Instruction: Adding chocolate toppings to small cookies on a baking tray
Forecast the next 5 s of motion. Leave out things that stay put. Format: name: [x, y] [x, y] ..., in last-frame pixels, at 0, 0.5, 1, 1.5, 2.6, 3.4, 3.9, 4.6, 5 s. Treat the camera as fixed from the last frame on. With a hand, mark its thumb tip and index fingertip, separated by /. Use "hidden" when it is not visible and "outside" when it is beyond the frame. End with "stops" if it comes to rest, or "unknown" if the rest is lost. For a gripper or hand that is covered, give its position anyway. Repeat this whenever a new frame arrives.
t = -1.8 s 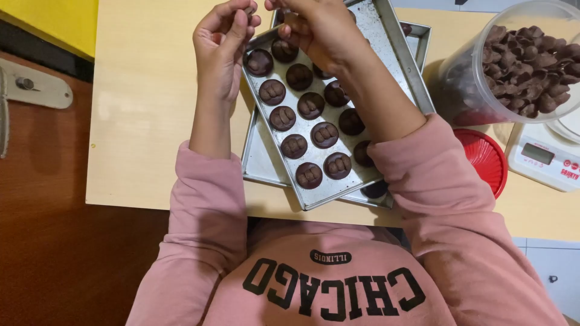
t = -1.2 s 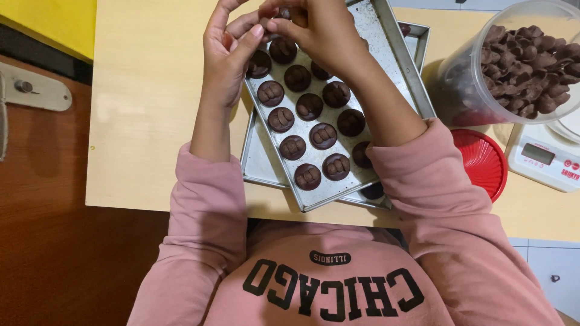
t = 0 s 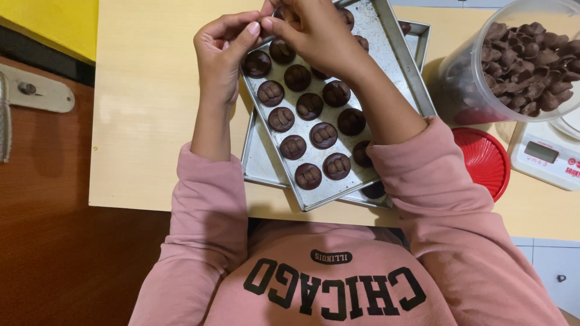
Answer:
chocolate cereal flake: hidden [283, 59] [283, 59] hidden [254, 35] hidden hidden hidden hidden
chocolate cereal flake: hidden [267, 37] [263, 32] [233, 6] [221, 8] stops
left hand: [259, 25]/[258, 15] [264, 33]/[265, 25] [257, 30]/[260, 21] [226, 13]/[227, 3] [214, 9]/outside stops

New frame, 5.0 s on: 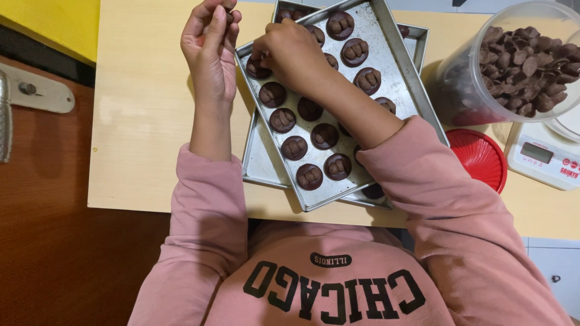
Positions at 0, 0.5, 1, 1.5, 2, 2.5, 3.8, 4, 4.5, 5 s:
chocolate cereal flake: [227, 11] [250, 16] [256, 17] [264, 27] hidden hidden hidden hidden hidden hidden
left hand: [222, 12]/[220, 2] [248, 20]/[239, 2] [252, 22]/outside [236, 13]/[218, 3] [231, 11]/[216, 6] [231, 11]/[216, 6] [240, 14]/[222, 7] [271, 26]/[252, 17] [402, 132]/[384, 109] [265, 125]/[246, 137]
right hand: [266, 61]/[257, 61] [258, 13]/[261, 12] [268, 24]/[249, 5] [276, 34]/[262, 25] [274, 62]/[264, 54] [276, 57]/[265, 54] [269, 60]/[260, 43] [310, 41]/[313, 26] [409, 143]/[413, 122] [570, 101]/outside

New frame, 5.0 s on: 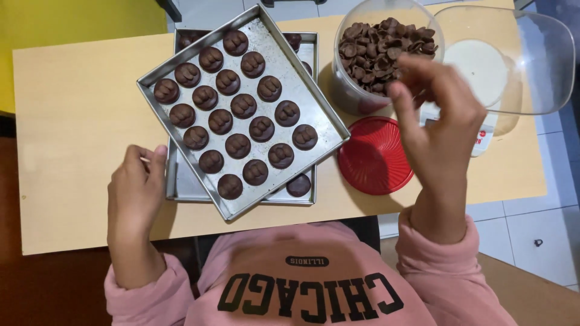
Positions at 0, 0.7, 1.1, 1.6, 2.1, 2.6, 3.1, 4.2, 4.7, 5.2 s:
metal tray of topped chocolate cookies: [243, 110] [242, 120] [152, 116] [78, 134] [72, 102] [88, 62] [119, 95] [108, 122] [110, 131] [108, 133]
metal tray of dough balls and discs: [244, 116] [244, 116] [244, 116] [253, 117] [258, 131] [289, 201] [302, 207] [308, 197] [273, 146] [263, 130]
flat chocolate dough disc: hidden hidden [276, 180] [276, 180] [285, 193] [351, 266] [364, 270] [365, 252] [311, 203] [296, 185]
flat chocolate dough disc: hidden hidden [273, 147] [273, 147] [278, 155] [318, 214] [327, 221] [333, 207] [297, 165] [286, 149]
small chocolate dough ball: hidden hidden hidden [212, 93] [210, 131] [207, 186] [218, 198] [231, 183] [218, 129] [213, 110]
left hand: [163, 149]/[154, 163] [183, 165]/[184, 171] [94, 184]/[92, 192] [28, 217]/[34, 224] [5, 186]/[15, 192] [10, 113]/[13, 122] [49, 129]/[49, 137] [43, 150]/[42, 157] [47, 160]/[46, 164] [84, 158]/[62, 157]
right hand: [388, 85]/[392, 70] [343, 137]/[336, 123] [316, 151]/[326, 151] [318, 147]/[329, 136] [328, 157]/[331, 127] [384, 197]/[355, 160] [393, 202]/[360, 169] [393, 193]/[362, 172] [347, 162]/[338, 135] [330, 148]/[326, 119]

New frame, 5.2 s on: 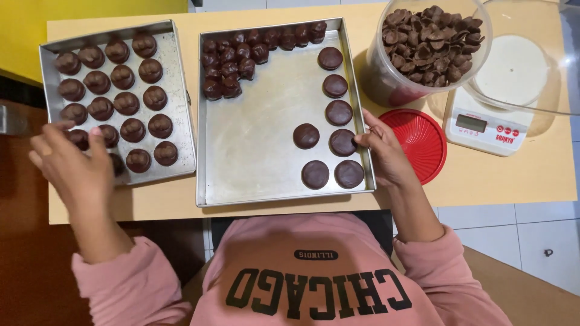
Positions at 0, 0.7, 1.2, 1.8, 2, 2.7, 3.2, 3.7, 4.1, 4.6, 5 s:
flat chocolate dough disc: [305, 136] [303, 141] [306, 140] [306, 140] [306, 140] [306, 140] [306, 140] [306, 141] [308, 144] stops
left hand: [93, 132]/[70, 130] [205, 141]/[202, 133] [210, 141]/[203, 121] [288, 164]/[300, 142] [287, 179]/[303, 164] [289, 186]/[306, 167] [282, 169]/[292, 132] [288, 165]/[300, 127] [288, 168]/[303, 130] [291, 171]/[305, 135] [324, 182]/[319, 146]
right hand: [354, 137]/[350, 106] [349, 142]/[352, 116] [360, 124]/[366, 115] [363, 139]/[340, 133] [342, 158]/[322, 156] [336, 164]/[323, 165] [338, 139]/[314, 122] [333, 140]/[307, 122] [335, 143]/[310, 125] [336, 146]/[310, 128] [353, 138]/[334, 114]

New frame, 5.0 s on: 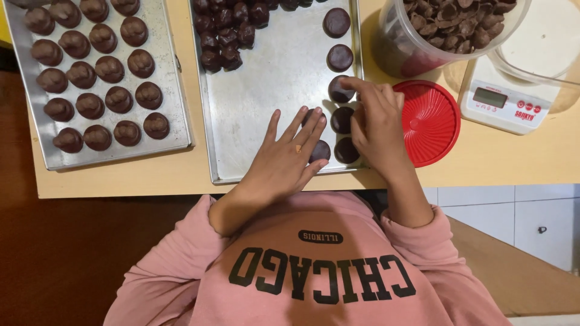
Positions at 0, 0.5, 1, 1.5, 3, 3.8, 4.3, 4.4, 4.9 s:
small chocolate dough ball: [231, 60] [232, 59] [240, 77] [251, 88] hidden hidden hidden hidden hidden
left hand: [328, 160]/[324, 121] [247, 99]/[240, 58] [248, 106]/[252, 92] [252, 102]/[255, 79] [289, 155]/[324, 128] [312, 79]/[355, 80] [272, 131]/[275, 127] [252, 191]/[257, 92] [303, 77]/[351, 72]
right hand: [362, 113]/[342, 84] [363, 111]/[351, 88] [352, 107]/[348, 93] [343, 108]/[339, 95] [288, 139]/[278, 31] [270, 204]/[247, 117] [265, 222]/[241, 108] [283, 201]/[255, 85] [276, 242]/[234, 139]

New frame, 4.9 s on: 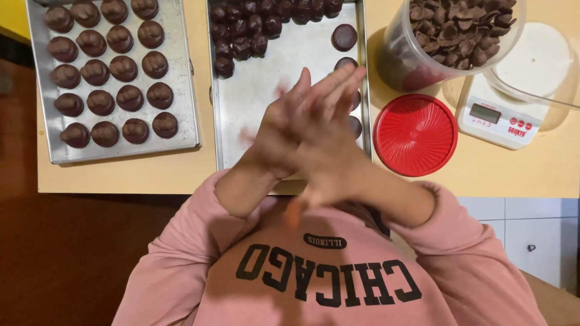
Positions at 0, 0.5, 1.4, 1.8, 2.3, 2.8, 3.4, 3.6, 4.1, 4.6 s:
left hand: [317, 82]/[361, 79] [313, 79]/[357, 84] [312, 82]/[356, 78] [324, 101]/[356, 95] [293, 74]/[335, 58] [304, 75]/[345, 71] [279, 103]/[310, 56] [287, 71]/[326, 71] [288, 77]/[339, 69] [262, 126]/[321, 106]
right hand: [287, 236]/[254, 133] [263, 250]/[218, 159] [289, 228]/[252, 125] [294, 195]/[275, 68] [283, 188]/[259, 76] [291, 224]/[247, 127] [286, 185]/[251, 89] [270, 226]/[231, 134] [266, 234]/[218, 137] [240, 199]/[195, 94]

